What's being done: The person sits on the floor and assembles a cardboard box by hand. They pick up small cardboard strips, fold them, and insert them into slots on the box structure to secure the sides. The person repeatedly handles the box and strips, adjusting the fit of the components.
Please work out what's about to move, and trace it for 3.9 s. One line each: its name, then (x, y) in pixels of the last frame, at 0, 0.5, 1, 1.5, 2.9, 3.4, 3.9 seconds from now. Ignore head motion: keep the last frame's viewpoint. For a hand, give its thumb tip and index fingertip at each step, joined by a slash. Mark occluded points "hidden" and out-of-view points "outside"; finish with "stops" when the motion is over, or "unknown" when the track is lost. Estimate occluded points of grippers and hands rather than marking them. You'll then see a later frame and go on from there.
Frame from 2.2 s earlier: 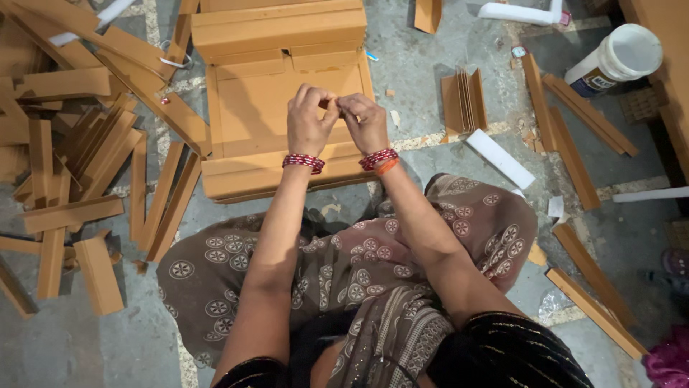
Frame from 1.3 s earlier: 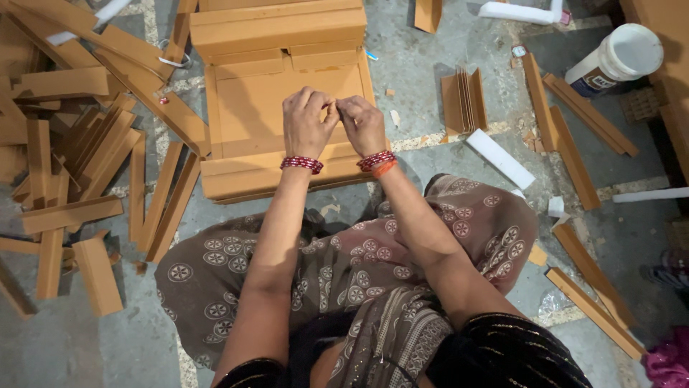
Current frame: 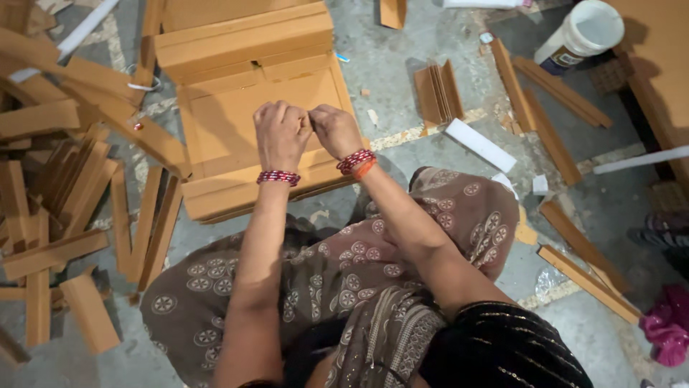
left hand: (305, 117)/(302, 118) (304, 115)/(297, 113) (295, 111)/(296, 108) (311, 121)/(308, 118) (335, 144)/(328, 93) (335, 148)/(333, 128) (340, 147)/(341, 145)
right hand: (315, 121)/(309, 117) (313, 117)/(308, 113) (315, 118)/(307, 109) (314, 122)/(315, 122) (341, 95)/(331, 94) (324, 104)/(321, 96) (331, 115)/(326, 111)

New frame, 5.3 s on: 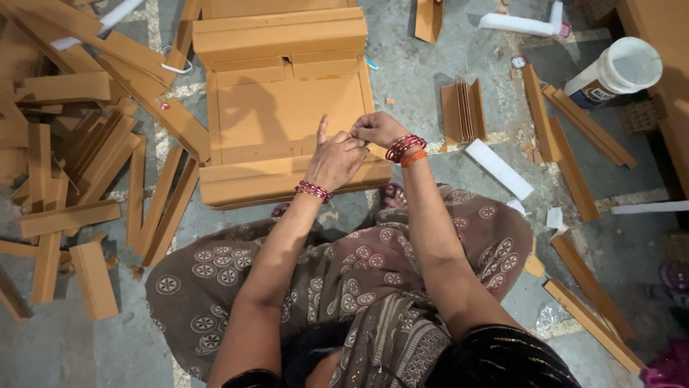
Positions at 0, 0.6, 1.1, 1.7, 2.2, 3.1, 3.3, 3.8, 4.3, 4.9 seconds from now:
large ribbed cardboard box assembly: (283, 88) (283, 88) (283, 88) (283, 88) (283, 88) (273, 78) (269, 75) (221, 74) (137, 121) (164, 129)
left hand: (361, 157)/(364, 156) (362, 156)/(364, 156) (362, 152)/(367, 146) (316, 150)/(312, 133) (362, 212)/(363, 216) (336, 193)/(336, 193) (337, 197)/(332, 189) (228, 203)/(234, 205) (256, 189)/(257, 181) (211, 228)/(191, 222)
right hand: (357, 134)/(355, 135) (361, 121)/(358, 127) (380, 103)/(375, 110) (386, 103)/(396, 96) (372, 130)/(378, 133) (355, 135)/(354, 141) (351, 134)/(352, 139) (312, 142)/(305, 147) (248, 157)/(244, 162) (242, 222)/(228, 220)

